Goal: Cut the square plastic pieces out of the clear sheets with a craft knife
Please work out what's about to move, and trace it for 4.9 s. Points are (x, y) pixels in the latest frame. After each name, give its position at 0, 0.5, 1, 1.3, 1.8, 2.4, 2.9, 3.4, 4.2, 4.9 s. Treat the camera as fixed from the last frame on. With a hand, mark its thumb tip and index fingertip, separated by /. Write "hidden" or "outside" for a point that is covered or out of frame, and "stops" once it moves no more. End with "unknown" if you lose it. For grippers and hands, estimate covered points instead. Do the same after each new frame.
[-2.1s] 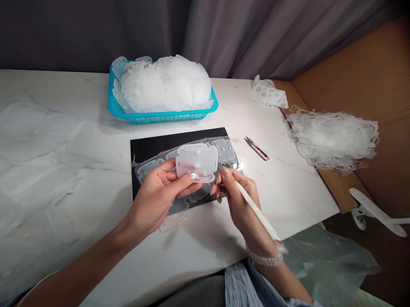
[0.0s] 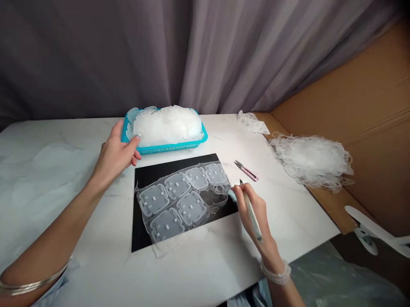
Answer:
craft knife with white wrapped handle: (252, 213) (232, 186) (233, 208) (233, 228) (213, 240) (206, 274) (196, 261) (289, 216) (222, 213) (232, 220)
clear molded plastic sheet: (182, 200) (185, 199) (189, 195) (183, 196) (183, 196) (183, 196) (183, 196) (183, 197) (171, 188) (171, 188)
square translucent plastic piece: (191, 208) (192, 208) (196, 207) (191, 206) (191, 206) (191, 206) (191, 206) (243, 193) (181, 213) (178, 213)
right hand: (236, 188)/(236, 196) (227, 174)/(230, 177) unknown

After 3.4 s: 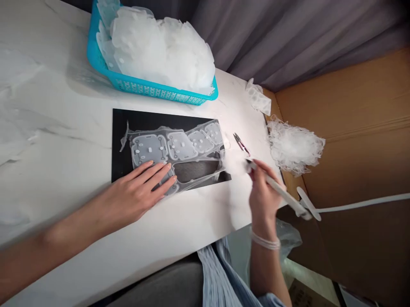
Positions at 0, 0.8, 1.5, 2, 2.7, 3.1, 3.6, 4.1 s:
craft knife with white wrapped handle: (279, 189) (233, 180) (249, 189) (255, 188) (254, 188) (249, 186) (250, 172) (230, 163)
clear molded plastic sheet: (176, 158) (172, 143) (172, 143) (172, 143) (172, 143) (172, 143) (172, 143) (180, 160)
square translucent plastic piece: (238, 164) (179, 174) (179, 173) (180, 168) (180, 169) (178, 170) (130, 5) hidden
left hand: (157, 191)/(175, 180) (169, 173)/(169, 184) (154, 166)/(173, 164) (162, 167)/(166, 144) (164, 168)/(170, 144) (155, 160)/(170, 147) outside (156, 106)/(157, 89)
right hand: (252, 169)/(248, 163) (217, 168)/(208, 163) (238, 171)/(218, 168) (242, 170)/(225, 159) (236, 169)/(218, 155) (233, 167)/(215, 154) (255, 155)/(223, 150) (213, 146)/(225, 154)

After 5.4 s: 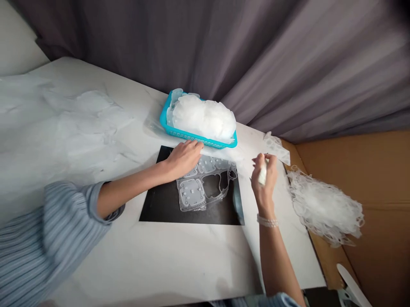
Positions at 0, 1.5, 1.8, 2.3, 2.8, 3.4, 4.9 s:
craft knife with white wrapped handle: (263, 173) (196, 240) (196, 240) (187, 240) (267, 205) (214, 274) (220, 180)
square translucent plastic piece: (192, 194) (191, 190) (191, 190) (191, 190) (225, 185) (189, 195) (194, 196)
left hand: (200, 155)/(204, 154) (167, 215)/(180, 200) (171, 211)/(181, 199) (172, 213)/(181, 201) (170, 212)/(182, 198) (191, 176)/(201, 201) (212, 203)/(210, 209)
right hand: (259, 157)/(257, 157) (187, 211)/(179, 207) (187, 211)/(179, 205) (185, 208)/(179, 195) (244, 191)/(240, 187) (192, 246)/(174, 232) (216, 188)/(215, 192)

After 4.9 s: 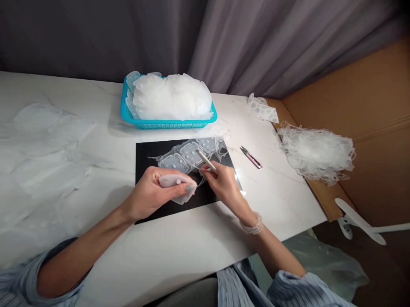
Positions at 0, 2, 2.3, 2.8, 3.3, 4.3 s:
craft knife with white wrapped handle: (206, 160) (349, 159) (260, 139) (219, 160) (235, 154) (217, 152)
clear molded plastic sheet: (191, 159) (191, 165) (193, 164) (192, 163) (189, 165) (183, 168)
square translucent plastic piece: (206, 147) (207, 145) (207, 146) (204, 147) (200, 147) (194, 145)
left hand: (196, 187)/(196, 194) (166, 161)/(165, 146) (170, 160)/(169, 153) (171, 153)/(166, 156) (163, 160)/(163, 154) (189, 168)/(196, 157)
right hand: (205, 169)/(204, 174) (322, 152)/(322, 150) (247, 147)/(246, 153) (212, 162)/(217, 165) (236, 160)/(236, 160) (197, 150)/(193, 150)

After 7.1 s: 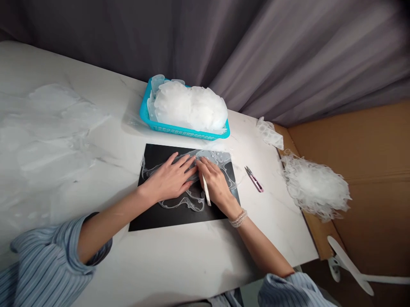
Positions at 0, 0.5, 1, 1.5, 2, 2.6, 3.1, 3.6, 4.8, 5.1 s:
craft knife with white wrapped handle: (206, 188) (245, 155) (277, 161) (250, 174) (234, 168) (226, 168) (223, 167) (252, 174) (250, 185) (255, 170)
square translucent plastic piece: (205, 158) (214, 151) (226, 153) (206, 173) (204, 162) (203, 162) (205, 153) (210, 157) (207, 153) (203, 150)
left hand: (193, 180)/(198, 166) (190, 180)/(201, 166) (201, 163)/(208, 164) (216, 171)/(216, 171) (208, 168)/(203, 168) (209, 167)/(207, 168) (211, 150)/(210, 150) (209, 148)/(214, 146) (197, 142)/(204, 142) (197, 151)/(206, 140)
right hand: (202, 172)/(193, 161) (230, 152)/(224, 149) (250, 152)/(246, 148) (230, 159)/(240, 168) (211, 161)/(227, 162) (209, 160)/(221, 161) (217, 156)/(225, 160) (222, 153)/(238, 162) (221, 162)/(241, 173) (225, 153)/(240, 164)

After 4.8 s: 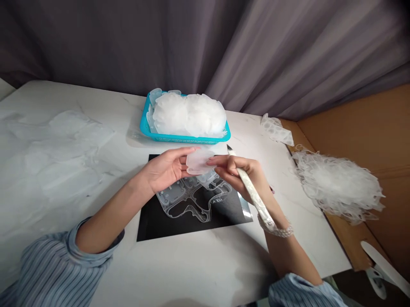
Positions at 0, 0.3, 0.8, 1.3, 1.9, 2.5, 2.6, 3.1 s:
craft knife with white wrapped handle: (251, 189) (256, 172) (253, 174) (256, 136) (237, 164) (243, 156) (246, 155) (211, 189)
square translucent plastic piece: (201, 160) (198, 158) (201, 160) (238, 110) hidden hidden hidden hidden
left hand: (194, 149)/(203, 148) (195, 158)/(203, 146) (194, 155)/(202, 148) (189, 143)/(193, 138) (186, 153)/(189, 150) (181, 167)/(190, 161) (177, 178)/(190, 170) (170, 193)/(187, 188)
right hand: (219, 167)/(240, 178) (223, 157)/(240, 167) (216, 162)/(239, 168) (240, 112)/(246, 125) (230, 151)/(238, 157) (240, 153)/(241, 154) (244, 149)/(246, 152) (190, 179)/(184, 174)

